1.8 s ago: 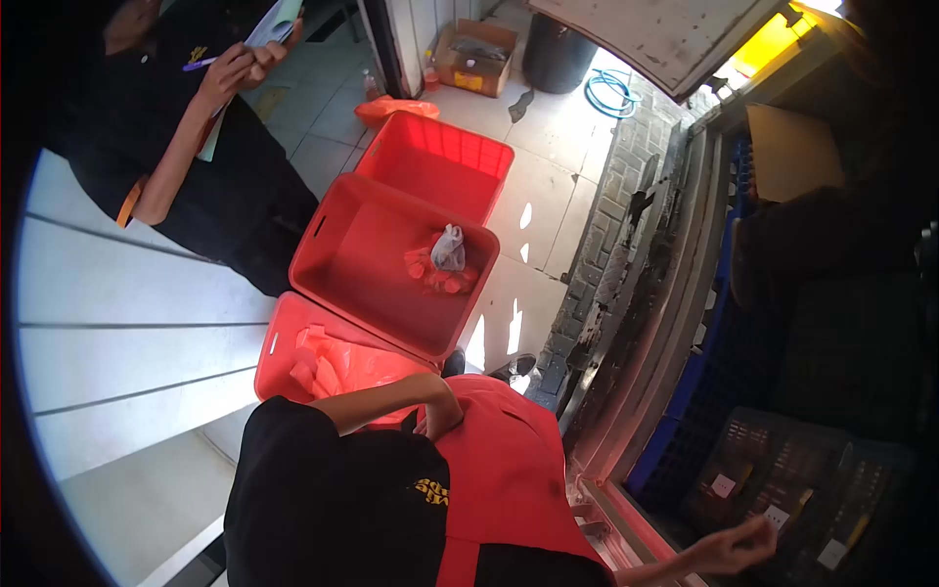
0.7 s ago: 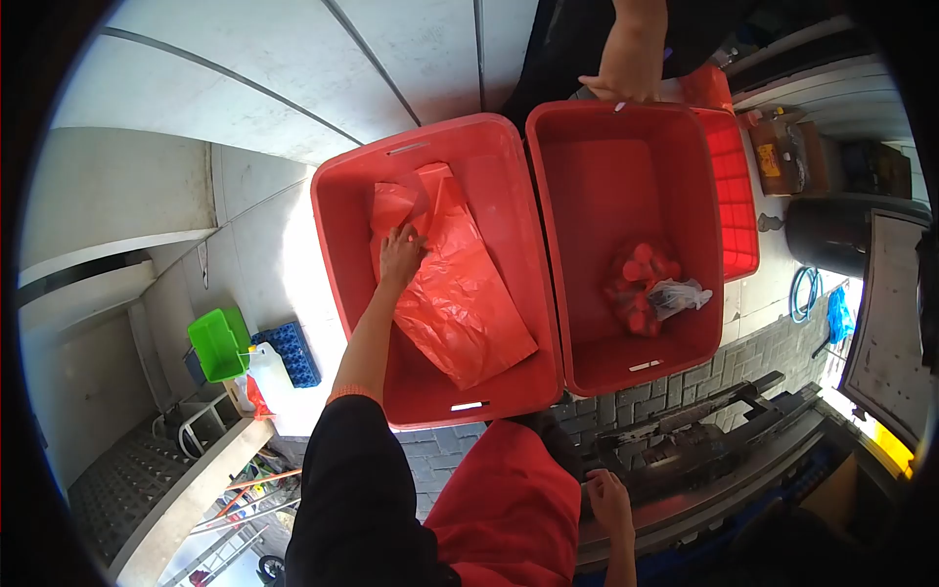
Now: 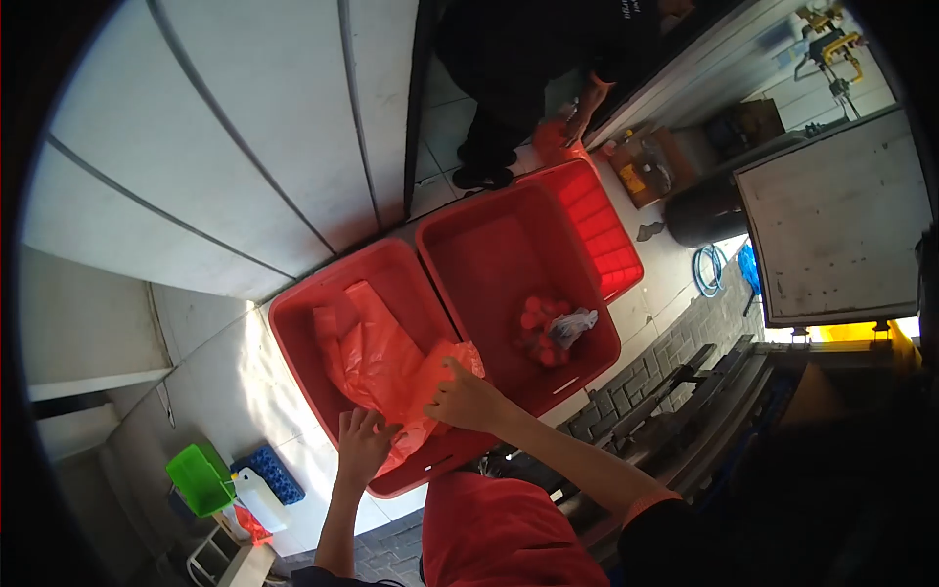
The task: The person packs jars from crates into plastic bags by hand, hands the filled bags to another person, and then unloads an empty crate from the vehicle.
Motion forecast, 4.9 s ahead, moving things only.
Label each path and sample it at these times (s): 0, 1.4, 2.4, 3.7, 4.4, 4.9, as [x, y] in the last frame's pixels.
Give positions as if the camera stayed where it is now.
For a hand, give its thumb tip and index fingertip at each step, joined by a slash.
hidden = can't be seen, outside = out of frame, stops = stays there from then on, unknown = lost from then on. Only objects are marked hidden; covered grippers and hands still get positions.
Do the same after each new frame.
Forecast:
red plastic bag: [425, 393] [633, 445] [557, 442] [610, 479] [785, 355] [601, 379]
left hand: [401, 433]/[399, 422] [681, 455]/[671, 445] [596, 473]/[584, 462] [554, 466]/[556, 453] [784, 392]/[799, 369] [601, 297]/[602, 265]
right hand: [444, 405]/[442, 403] [673, 470]/[677, 453] [589, 479]/[593, 468] [699, 478]/[689, 471] [801, 503]/[817, 504] [693, 468]/[702, 457]

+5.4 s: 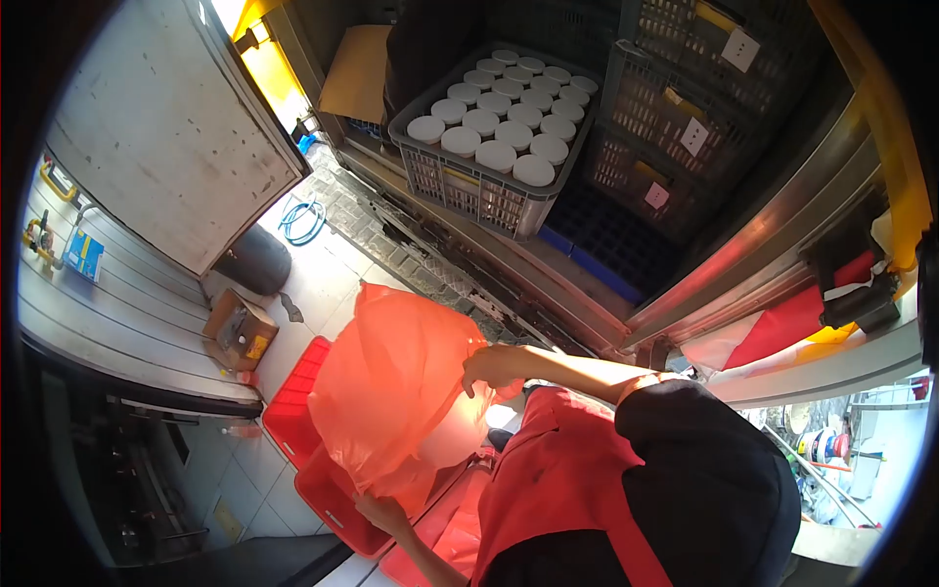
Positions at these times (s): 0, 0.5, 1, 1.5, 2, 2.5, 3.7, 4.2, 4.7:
red plastic bag: [399, 389] [452, 391] [466, 306] [442, 286] [560, 286] [603, 187] [592, 199] [603, 177] [597, 194]
white-lidded snack jar: [533, 173] [527, 160] [554, 105] [594, 156] [618, 189] [632, 212] hidden hidden hidden
white-lidded snack jar: [549, 150] [549, 150] [549, 150] [549, 150] [549, 150] [549, 150] [625, 98] [614, 194] hidden
left hand: [378, 495]/[361, 481] [392, 403]/[385, 394] [439, 321]/[409, 298] [538, 346]/[511, 307] [496, 388]/[483, 343] [570, 207]/[552, 176] [569, 193]/[558, 172] [577, 184]/[555, 151] [574, 210]/[551, 180]
right hand: [460, 378]/[452, 376] [518, 180]/[523, 152] [581, 139]/[588, 85] [494, 264]/[500, 248] [600, 223]/[600, 224] [639, 203]/[648, 195] [628, 104]/[635, 54] [607, 186]/[613, 167] [544, 145]/[544, 116]

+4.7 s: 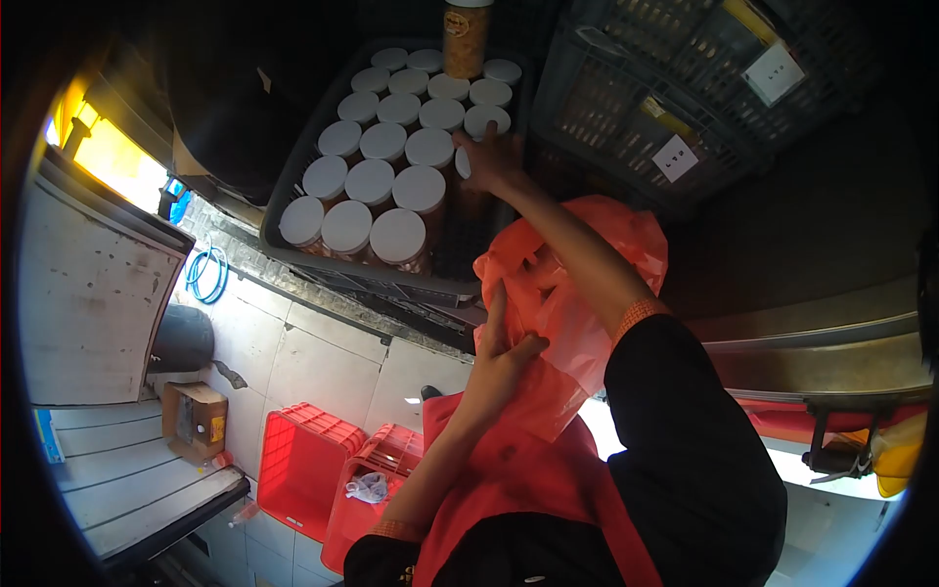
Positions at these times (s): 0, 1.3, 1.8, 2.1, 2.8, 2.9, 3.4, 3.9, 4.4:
red plastic bag: [565, 301] [541, 297] [552, 300] [588, 281] [612, 276] [610, 276] [589, 281] [574, 277] [571, 284]
white-lidded snack jar: [421, 197] [413, 196] [638, 227] [602, 279] [625, 269] [625, 269] [625, 269] [625, 269] hidden
left hand: [539, 338]/[495, 274] [512, 313]/[509, 270] [524, 308]/[509, 285] [548, 312]/[533, 309] [580, 294]/[550, 300] [580, 287]/[550, 295] [511, 265]/[497, 274] [500, 271]/[497, 264] [511, 252]/[509, 253]
right hand: [465, 178]/[458, 135] [428, 206]/[381, 175] [647, 272]/[677, 183] [603, 303]/[620, 249] [494, 332]/[489, 323] [496, 334]/[488, 320] [547, 317]/[536, 269] [544, 267]/[546, 227] [419, 249]/[371, 236]

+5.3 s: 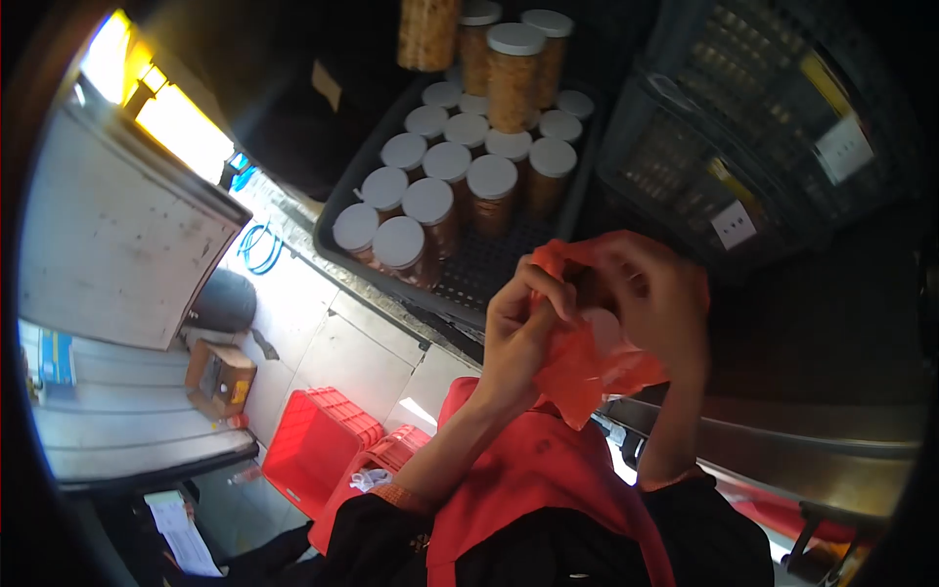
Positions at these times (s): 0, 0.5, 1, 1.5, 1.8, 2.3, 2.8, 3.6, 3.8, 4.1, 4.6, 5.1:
red plastic bag: [602, 323] [589, 316] [597, 327] [640, 299] [630, 306] [613, 298] [586, 326] [638, 304] [634, 312] [641, 313] [629, 308] [640, 316]
white-lidded snack jar: [405, 251] [401, 253] [664, 306] hidden hidden hidden hidden hidden hidden hidden hidden hidden
white-lidded snack jar: [433, 211] [433, 211] [433, 211] [433, 211] [433, 211] [423, 217] [618, 155] [655, 299] [656, 291] [690, 289] stops
left hand: [567, 288]/[552, 308] [539, 308]/[522, 328] [534, 309]/[508, 337] [575, 333]/[567, 373] [553, 333]/[544, 372] [525, 359]/[510, 384] [523, 338]/[488, 362] [558, 318]/[520, 357] [561, 323]/[527, 366] [552, 348]/[527, 399] [546, 338]/[525, 382] [550, 337]/[517, 371]
right hand: [578, 273]/[574, 244] [406, 270]/[373, 236] [673, 355]/[718, 271] [555, 329]/[564, 296] [567, 332]/[555, 320] [415, 233]/[409, 178] [624, 217]/[680, 126] [642, 312]/[682, 279] [647, 303]/[679, 267] [605, 355]/[628, 331] [607, 383]/[636, 342] [602, 368]/[604, 333]

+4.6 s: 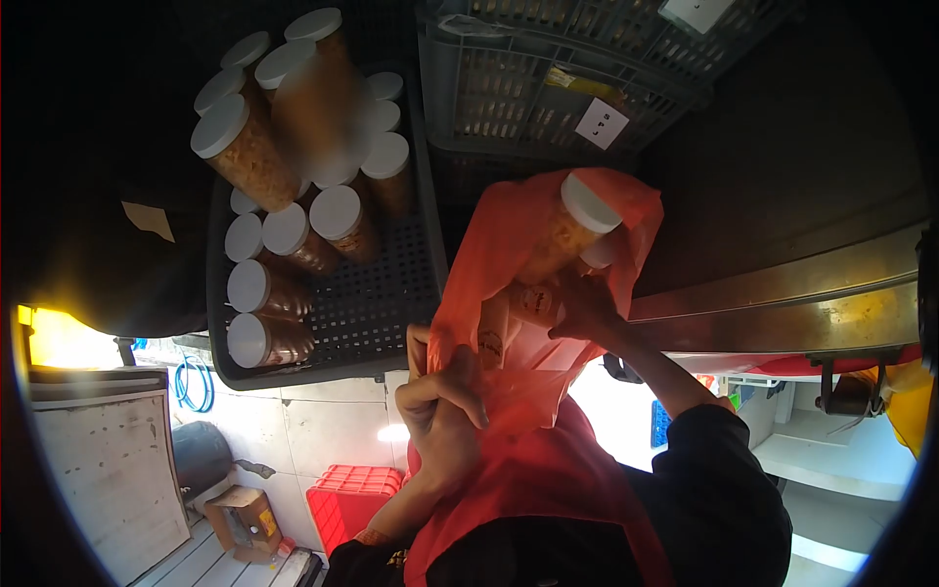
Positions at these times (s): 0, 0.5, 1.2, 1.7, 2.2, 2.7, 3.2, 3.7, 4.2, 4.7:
red plastic bag: [536, 286] [551, 285] [560, 283] [565, 288] [565, 304] [513, 290] [420, 379] [509, 337] [527, 289] [525, 287]
white-lidded snack jar: [267, 342] [267, 342] [267, 342] [267, 342] [267, 342] [267, 342] [262, 337] [517, 200] [537, 294] [527, 318]
left hand: [470, 364]/[476, 421] [473, 360]/[461, 416] [478, 358]/[463, 405] [493, 374]/[496, 424] [497, 373]/[501, 424] [489, 353]/[496, 382] [484, 366]/[493, 400] [457, 352]/[453, 409] [475, 344]/[488, 397] [492, 378]/[496, 409]
right hand: [556, 331]/[561, 278] [543, 329]/[525, 297] [433, 381]/[412, 381] [436, 380]/[417, 379] [437, 372]/[420, 370] [521, 319]/[507, 315] [276, 354]/[227, 342] [569, 280]/[583, 75] [566, 310]/[590, 238] [531, 341]/[541, 271]

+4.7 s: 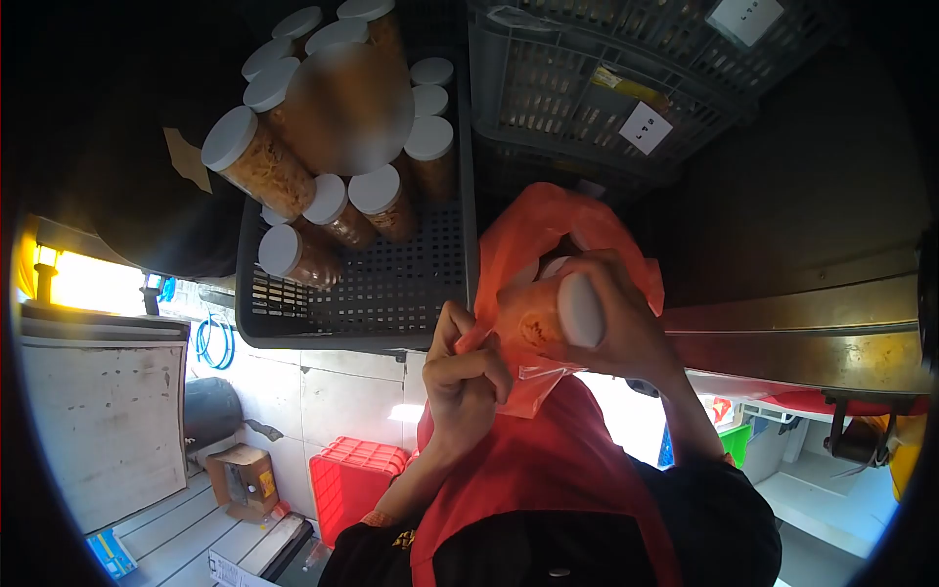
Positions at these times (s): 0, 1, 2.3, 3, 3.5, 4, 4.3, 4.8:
red plastic bag: [550, 279] [524, 327] [580, 307] [586, 316] [594, 320] [531, 315] [478, 353] [543, 314]
white-lidded snack jar: [383, 203] [379, 201] [417, 249] [562, 321] [517, 374] hidden hidden hidden
left hand: [506, 366]/[505, 396] [506, 405]/[504, 433] [488, 385]/[478, 434] [499, 394]/[503, 429] [515, 405]/[522, 445] [517, 423]/[513, 430] [526, 424]/[515, 440] [516, 430]/[508, 444]
right hand: [551, 335]/[569, 266] [364, 220]/[349, 178] [395, 252]/[406, 217] [571, 343]/[576, 297] [505, 383]/[502, 347] [531, 372]/[528, 365] [290, 263]/[254, 247] [296, 267]/[285, 267]

